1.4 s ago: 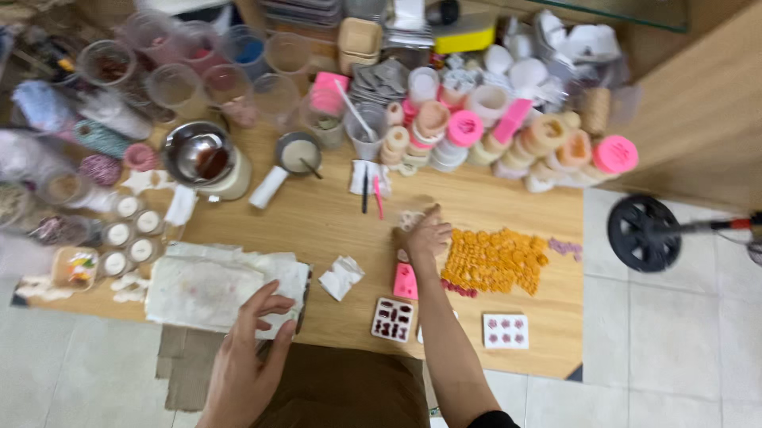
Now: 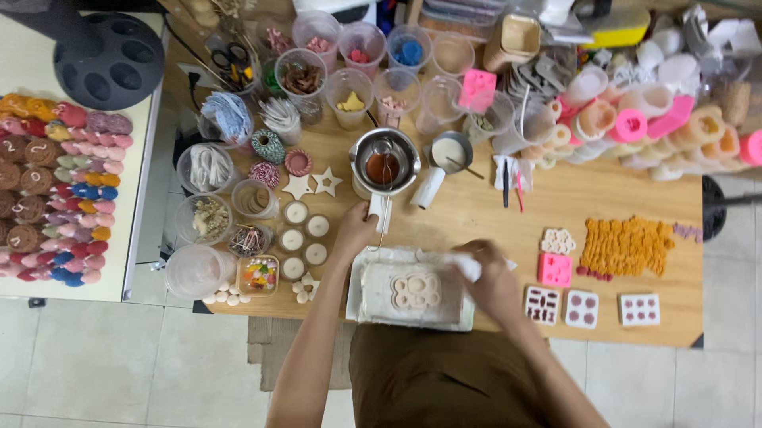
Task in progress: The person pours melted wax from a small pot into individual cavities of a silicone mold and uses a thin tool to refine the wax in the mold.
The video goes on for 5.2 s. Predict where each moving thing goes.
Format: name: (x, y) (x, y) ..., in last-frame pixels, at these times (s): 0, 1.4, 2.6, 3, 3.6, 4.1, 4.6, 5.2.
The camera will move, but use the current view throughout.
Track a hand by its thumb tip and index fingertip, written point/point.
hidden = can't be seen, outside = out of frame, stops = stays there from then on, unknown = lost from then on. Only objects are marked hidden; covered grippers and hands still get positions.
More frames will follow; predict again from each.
steel melting pot with white handle: (385, 162) (389, 173) (430, 228) (444, 232) (454, 233) (460, 235) (457, 224) (442, 214)
small metal spoon with wire handle: (383, 174) (376, 181) (416, 240) (427, 243) (440, 240) (445, 247) (441, 234) (452, 205)
crumpled white tissue: (462, 265) (476, 227) (519, 247) (501, 259) (512, 266) (505, 245) (487, 220) (476, 195)
left hand: (374, 215)/(375, 207) (398, 228)/(401, 236) (409, 281)/(403, 288) (419, 283)/(412, 288) (427, 286)/(423, 288) (433, 287)/(430, 287) (437, 273)/(427, 278) (426, 252)/(425, 277)
right hand: (455, 268)/(459, 252) (479, 232)/(484, 196) (532, 256)/(542, 238) (514, 273)/(503, 244) (497, 261)/(513, 251) (485, 240)/(492, 230) (473, 220)/(466, 206) (481, 212)/(466, 199)

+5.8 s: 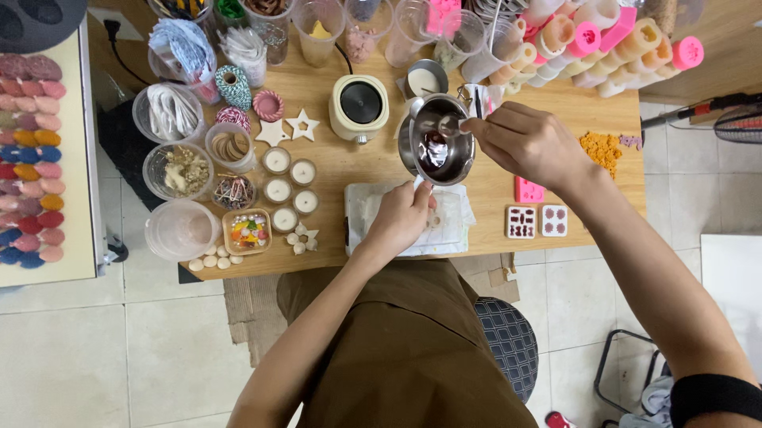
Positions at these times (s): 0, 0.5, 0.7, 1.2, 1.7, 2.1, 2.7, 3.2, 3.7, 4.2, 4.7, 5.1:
small metal spoon with wire handle: (449, 126) (447, 129) (445, 127) (447, 128) (442, 128) (439, 143) (443, 141) (446, 125) (452, 129) (444, 142) (446, 126) (468, 124)
crumpled white tissue: hidden hidden hidden hidden hidden hidden hidden (506, 151) (498, 149) (497, 148) (492, 139) (504, 146)
right hand: (476, 131)/(473, 125) (483, 136)/(474, 127) (486, 135)/(478, 131) (486, 139)/(487, 143) (479, 143)/(477, 143) (479, 147)/(473, 148) (488, 149)/(472, 136) (492, 138)/(479, 127) (490, 138)/(475, 130) (483, 144)/(470, 130) (475, 138)/(471, 119) (492, 137)/(493, 124)

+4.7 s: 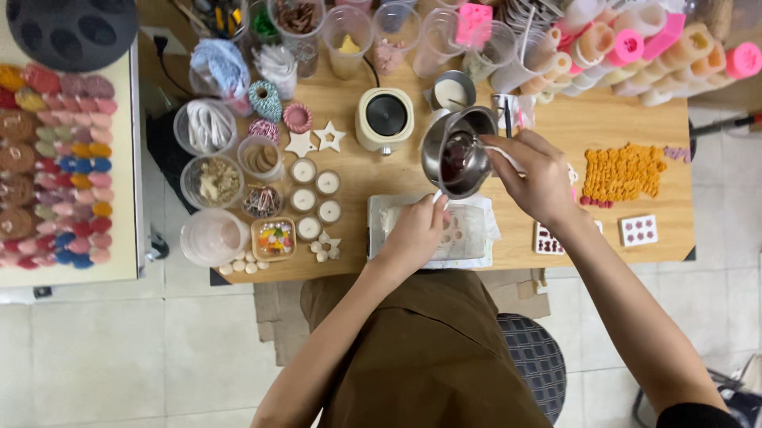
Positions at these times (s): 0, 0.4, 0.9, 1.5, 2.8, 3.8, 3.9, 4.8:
steel melting pot with white handle: (458, 152) (468, 159) (462, 171) (454, 194) (443, 192) (427, 182) stops
small metal spoon with wire handle: (461, 145) (482, 144) (473, 172) (456, 202) (453, 211) (466, 220) stops
crumpled white tissue: (507, 159) (519, 167) (509, 177) (507, 212) (507, 225) (493, 247) (488, 248) hidden
left hand: (446, 199)/(443, 215) (449, 203)/(441, 221) (439, 215)/(431, 229) (423, 234)/(412, 249) (412, 231)/(405, 245) (400, 222)/(393, 238) stops
right hand: (490, 158)/(486, 139) (507, 158)/(508, 145) (499, 168)/(500, 161) (499, 193)/(498, 188) (501, 207)/(500, 204) (487, 231)/(491, 225) (484, 233)/(486, 227) (478, 241)/(481, 237)

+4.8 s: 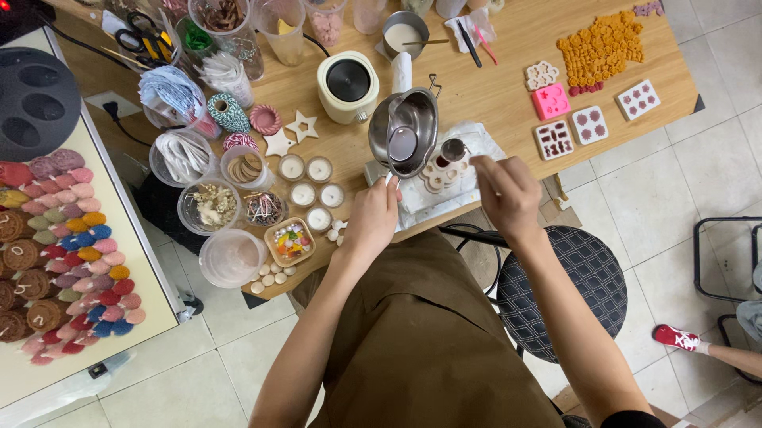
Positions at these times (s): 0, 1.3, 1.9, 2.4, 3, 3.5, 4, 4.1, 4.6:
steel melting pot with white handle: (404, 131) (425, 132) (405, 130) (406, 131) (406, 131) (410, 131) (411, 133) (411, 133) (429, 138)
small metal spoon with wire handle: (452, 150) (432, 129) (450, 148) (451, 149) (461, 160) (463, 162) (462, 164) (462, 164) (439, 136)
crumpled white tissue: hidden (483, 133) (497, 160) (491, 165) (506, 174) hidden hidden hidden (486, 169)
left hand: (396, 178)/(396, 199) (412, 180)/(411, 200) (396, 178)/(396, 199) (397, 177)/(398, 199) (398, 178)/(398, 198) (400, 179)/(399, 199) (401, 181)/(399, 199) (400, 181)/(399, 199) (414, 187)/(415, 206)
right hand: (474, 165)/(474, 160) (471, 117)/(469, 114) (488, 143)/(485, 137) (483, 149)/(479, 144) (505, 157)/(501, 152) (485, 179)/(483, 173) (483, 185)/(480, 180) (488, 181)/(485, 175) (477, 146)/(474, 139)

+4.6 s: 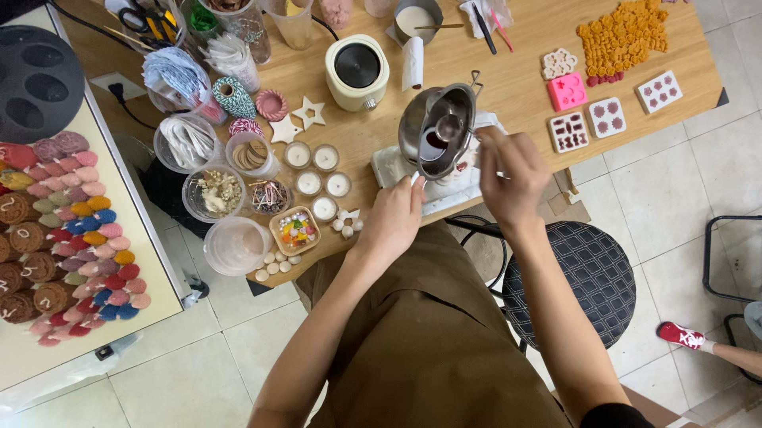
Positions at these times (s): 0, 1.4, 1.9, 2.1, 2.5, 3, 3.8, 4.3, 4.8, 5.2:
steel melting pot with white handle: (437, 130) (418, 126) (414, 128) (416, 128) (419, 128) (444, 134) (462, 149) (452, 143) (427, 131) (428, 130)
small metal spoon with wire handle: (448, 127) (464, 155) (469, 156) (468, 156) (471, 153) (454, 130) (461, 154) (472, 144) (481, 147) (486, 146)
crumpled white tissue: (495, 162) (508, 174) (498, 187) (496, 188) (512, 179) (501, 161) (504, 166) (526, 157) (526, 167) (520, 171)
left hand: (420, 180)/(421, 199) (404, 176)/(403, 195) (402, 176)/(401, 196) (403, 176)/(402, 198) (405, 177)/(404, 199) (426, 183)/(424, 204) (441, 195)/(436, 215) (432, 188)/(431, 208) (413, 176)/(411, 200) (413, 177)/(410, 200)
right hand: (487, 139)/(483, 131) (505, 155)/(503, 150) (493, 171)/(490, 167) (491, 173)/(489, 168) (513, 158)/(508, 154) (493, 137)/(490, 132) (496, 145)/(495, 140) (526, 139)/(526, 134) (522, 145)/(520, 141) (515, 152)/(514, 147)

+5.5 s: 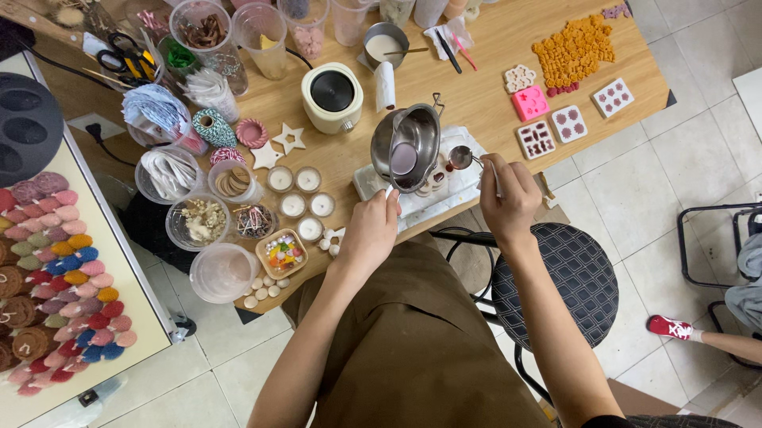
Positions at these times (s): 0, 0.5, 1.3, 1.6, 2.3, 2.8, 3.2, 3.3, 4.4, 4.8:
steel melting pot with white handle: (406, 146) (405, 147) (420, 145) (429, 149) (422, 145) (392, 135) (383, 136) stops
small metal spoon with wire handle: (461, 157) (458, 157) (446, 144) (435, 145) (432, 148) (454, 144) stops
crumpled white tissue: (494, 178) (487, 183) (501, 159) (470, 165) (488, 151) (502, 153) (491, 156) (489, 157) (488, 162) (501, 153)
left hand: (394, 192)/(394, 215) (393, 192)/(393, 213) (408, 190)/(407, 209) (416, 195)/(412, 212) (408, 192)/(406, 212) (383, 179)/(385, 201) (377, 181)/(379, 206) stops
right hand: (487, 161)/(487, 156) (479, 166)/(478, 161) (498, 141)/(493, 137) (461, 148)/(461, 142) (484, 134)/(479, 129) (499, 134)/(499, 129) (485, 139)/(484, 135) (483, 141)/(482, 136) (480, 144)/(478, 142) (499, 135)/(496, 132)

